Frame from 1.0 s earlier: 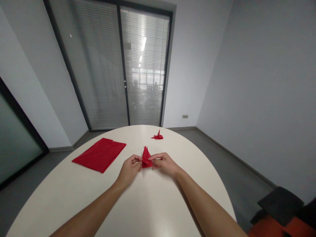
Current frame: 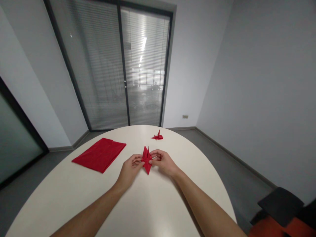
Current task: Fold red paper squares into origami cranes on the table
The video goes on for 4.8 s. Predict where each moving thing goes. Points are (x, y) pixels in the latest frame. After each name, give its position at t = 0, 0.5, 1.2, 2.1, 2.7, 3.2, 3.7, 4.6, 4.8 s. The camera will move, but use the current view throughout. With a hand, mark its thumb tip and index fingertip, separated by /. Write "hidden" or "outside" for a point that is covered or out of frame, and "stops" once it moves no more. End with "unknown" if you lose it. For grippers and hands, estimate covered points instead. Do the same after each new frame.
right hand: (149, 162)/(149, 155) (148, 162)/(147, 158) (147, 162)/(149, 162) (147, 163)/(148, 163) (149, 158)/(150, 158) (152, 154)/(153, 157) (154, 155)/(153, 151) (154, 153)/(155, 152) (154, 153)/(155, 153)

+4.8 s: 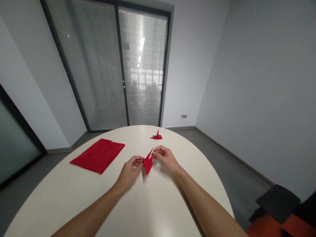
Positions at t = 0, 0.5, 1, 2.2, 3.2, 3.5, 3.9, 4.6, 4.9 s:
right hand: (153, 153)/(154, 153) (152, 153)/(154, 154) (152, 154)/(153, 154) (151, 157)/(152, 156) (151, 158)/(149, 156) (151, 157)/(150, 155) (152, 157)/(152, 158) stops

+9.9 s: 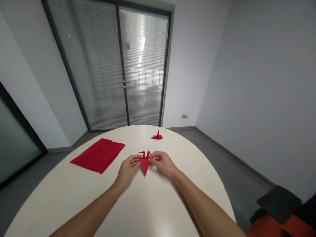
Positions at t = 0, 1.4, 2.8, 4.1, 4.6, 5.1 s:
red origami crane: (145, 163) (153, 146) (157, 141) stops
red paper square: (99, 155) (99, 155) (99, 155) (98, 151) (136, 164) (142, 172)
left hand: (142, 161)/(142, 157) (140, 157)/(137, 156) (136, 158)/(137, 155) (117, 155)/(109, 146) (146, 178)/(150, 174) (146, 176)/(141, 161)
right hand: (148, 160)/(149, 160) (156, 149)/(160, 147) (161, 148)/(162, 148) (162, 154)/(162, 151) (162, 154)/(162, 151) (165, 142)/(161, 143)

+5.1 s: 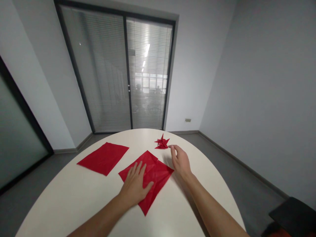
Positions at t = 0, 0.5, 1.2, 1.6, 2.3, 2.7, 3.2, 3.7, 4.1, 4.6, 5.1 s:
red paper square: (147, 176) (150, 180) (152, 176) (155, 177) (155, 175) (151, 174) (152, 174) (153, 172) (149, 169) stops
left hand: (152, 181)/(146, 165) (148, 180)/(150, 168) (151, 180)/(151, 166) (149, 178)/(151, 167) (149, 172)/(146, 161) (144, 169)/(141, 159) (148, 173)/(148, 163) (151, 196)/(154, 173) (149, 192)/(149, 169) (145, 186)/(148, 174) (135, 186)/(143, 174)
right hand: (171, 147)/(167, 148) (147, 170)/(147, 161) (156, 164)/(163, 155) (149, 167)/(151, 159) (155, 163)/(158, 155) (149, 175)/(151, 161) (150, 176)/(151, 161) (155, 171)/(157, 159) (155, 192)/(151, 166) (158, 189)/(152, 168) (165, 177)/(159, 167)

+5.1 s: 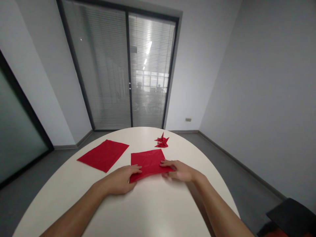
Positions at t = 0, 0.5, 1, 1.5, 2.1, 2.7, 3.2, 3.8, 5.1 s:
red paper square: (149, 166) (151, 161) (150, 162) (150, 163) (156, 168) (154, 169) (153, 166) (154, 170) (150, 163)
left hand: (136, 183)/(144, 171) (139, 163)/(138, 160) (137, 163)/(136, 149) (145, 174)/(146, 164) (149, 175)/(152, 164) (150, 175)/(147, 163) (149, 174)/(149, 164) (149, 175)/(153, 170) (144, 168)/(146, 169)
right hand: (166, 175)/(159, 165) (166, 164)/(163, 165) (165, 162)/(163, 157) (167, 161)/(166, 153) (150, 172)/(150, 161) (157, 168)/(161, 157) (160, 167)/(155, 165) (162, 169)/(155, 169) (158, 180)/(155, 170)

